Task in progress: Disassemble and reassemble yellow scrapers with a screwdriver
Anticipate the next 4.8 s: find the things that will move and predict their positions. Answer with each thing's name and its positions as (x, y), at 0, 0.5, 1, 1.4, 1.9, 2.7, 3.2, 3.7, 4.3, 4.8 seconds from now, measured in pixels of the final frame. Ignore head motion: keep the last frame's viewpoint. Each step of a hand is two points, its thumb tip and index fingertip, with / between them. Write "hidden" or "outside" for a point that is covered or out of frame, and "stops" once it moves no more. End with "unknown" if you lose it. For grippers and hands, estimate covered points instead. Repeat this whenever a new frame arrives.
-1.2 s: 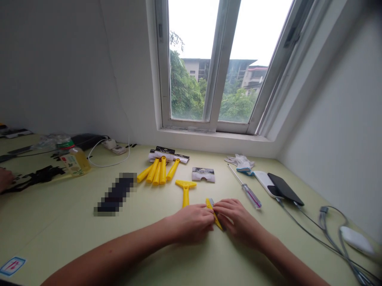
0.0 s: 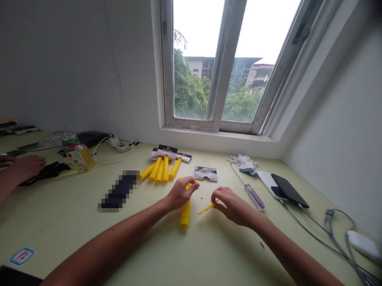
yellow clamp plate: (208, 209) (201, 186) (202, 187) (203, 188) (209, 189) stops
left hand: (199, 183)/(197, 189) (197, 180)/(195, 186) (197, 184)/(195, 188) (197, 187)/(194, 191) (199, 189)/(196, 192) (203, 200)/(203, 206) (200, 201)/(204, 203) (201, 195)/(203, 199) (202, 195)/(201, 198) (201, 188)/(203, 190)
right hand: (214, 205)/(214, 205) (211, 188)/(206, 191) (204, 198)/(204, 202) (213, 193)/(204, 194) (239, 201)/(234, 205) (239, 218)/(239, 223) (213, 199)/(211, 200) (215, 201)/(210, 201) (210, 193)/(206, 195) (212, 191)/(210, 189)

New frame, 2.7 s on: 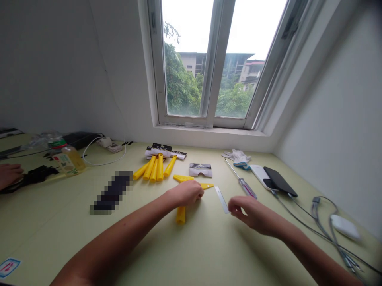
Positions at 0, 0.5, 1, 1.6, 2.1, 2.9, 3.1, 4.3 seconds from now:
left hand: (198, 197)/(198, 203) (195, 198)/(199, 200) (196, 193)/(199, 196) (197, 192)/(197, 195) (196, 186)/(198, 187) (196, 186)/(199, 188) (196, 184)/(199, 186) (195, 180)/(195, 184)
right hand: (233, 213)/(233, 217) (208, 195)/(206, 196) (210, 198)/(206, 198) (205, 190)/(201, 192) (207, 188)/(205, 186) (208, 187)/(205, 188) (209, 188)/(206, 188) (208, 190)/(207, 187)

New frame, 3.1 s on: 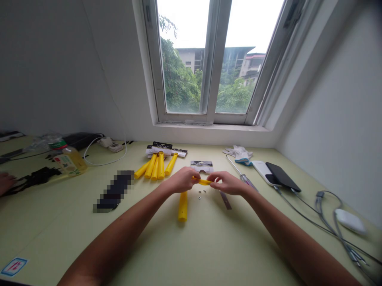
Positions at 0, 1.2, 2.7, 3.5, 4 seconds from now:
purple-handled screwdriver: (243, 176) (243, 176) (243, 174) (263, 162) (241, 169)
left hand: (198, 181)/(201, 183) (196, 177)/(196, 181) (198, 189)/(205, 180) stops
right hand: (210, 184)/(207, 185) (210, 187)/(208, 183) (241, 178)/(240, 171) (242, 158)/(250, 173) (227, 167)/(235, 179)

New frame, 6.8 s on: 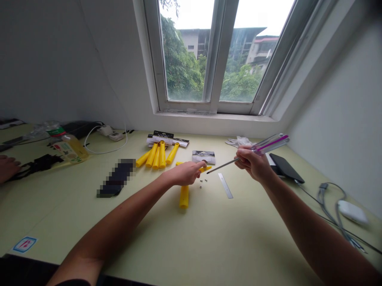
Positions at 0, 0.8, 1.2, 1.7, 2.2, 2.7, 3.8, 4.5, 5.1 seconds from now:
purple-handled screwdriver: (251, 152) (247, 161) (246, 161) (234, 173) (247, 175) stops
yellow clamp plate: (204, 168) (205, 169) (204, 169) (203, 163) (206, 164) (208, 166) (208, 166) (206, 165) (197, 156)
left hand: (197, 175)/(206, 171) (201, 175)/(203, 174) (200, 174)/(201, 174) (204, 167)/(202, 166) (211, 167)/(206, 168) (209, 170)/(206, 171) (205, 172)/(206, 171) (203, 171)/(204, 171) (196, 159)/(196, 159)
right hand: (235, 152)/(247, 161) (230, 159)/(240, 172) (230, 159)/(240, 170) (240, 174)/(236, 176) (217, 165)/(212, 160) (208, 170)/(209, 167) (208, 171)/(210, 167) (208, 171)/(206, 167) (201, 188)/(197, 184)

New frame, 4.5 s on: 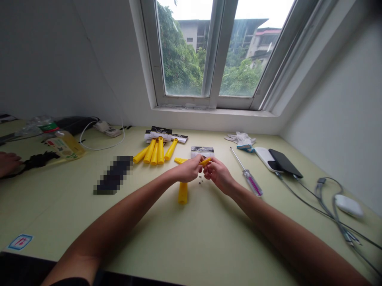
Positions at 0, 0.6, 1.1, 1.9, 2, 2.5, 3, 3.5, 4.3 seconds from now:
yellow clamp plate: (205, 161) (196, 152) (195, 152) (198, 158) (199, 158) (208, 163) (215, 163) stops
left hand: (202, 167)/(203, 167) (195, 155)/(195, 155) (196, 155)/(195, 156) (194, 161)/(198, 160) (194, 161)/(197, 160) (204, 164)/(208, 163) (210, 167)/(213, 163) (201, 155)/(206, 157) (168, 145)/(161, 142)
right hand: (208, 167)/(205, 163) (200, 184)/(196, 180) (203, 182)/(194, 185) (204, 177)/(198, 178) (206, 177)/(199, 181) (206, 182)/(199, 184) (208, 182)/(199, 184) (224, 180)/(214, 178) (226, 177)/(223, 180)

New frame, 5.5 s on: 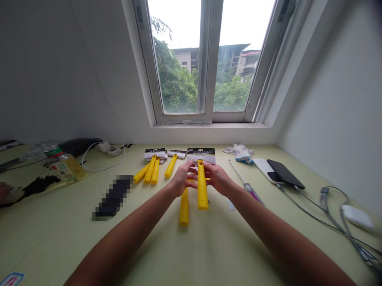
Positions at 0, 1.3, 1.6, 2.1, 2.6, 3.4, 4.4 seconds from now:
yellow scraper with blade: (202, 183) (202, 182) (199, 182) (200, 184) (203, 175) (212, 163) (246, 153)
cardboard packaging sleeve: (201, 156) (192, 158) (197, 159) (213, 167) (215, 169) (211, 171) (199, 162)
left hand: (194, 159)/(198, 167) (194, 164)/(199, 166) (199, 163)/(203, 167) (210, 172)/(210, 176) (213, 175)/(211, 179) (212, 176)/(210, 178) (199, 165)/(193, 152)
right hand: (201, 162)/(197, 165) (196, 168)/(202, 173) (210, 161)/(216, 168) (227, 160)/(222, 160) (222, 161)/(219, 162) (216, 170)/(213, 162) (254, 150)/(261, 129)

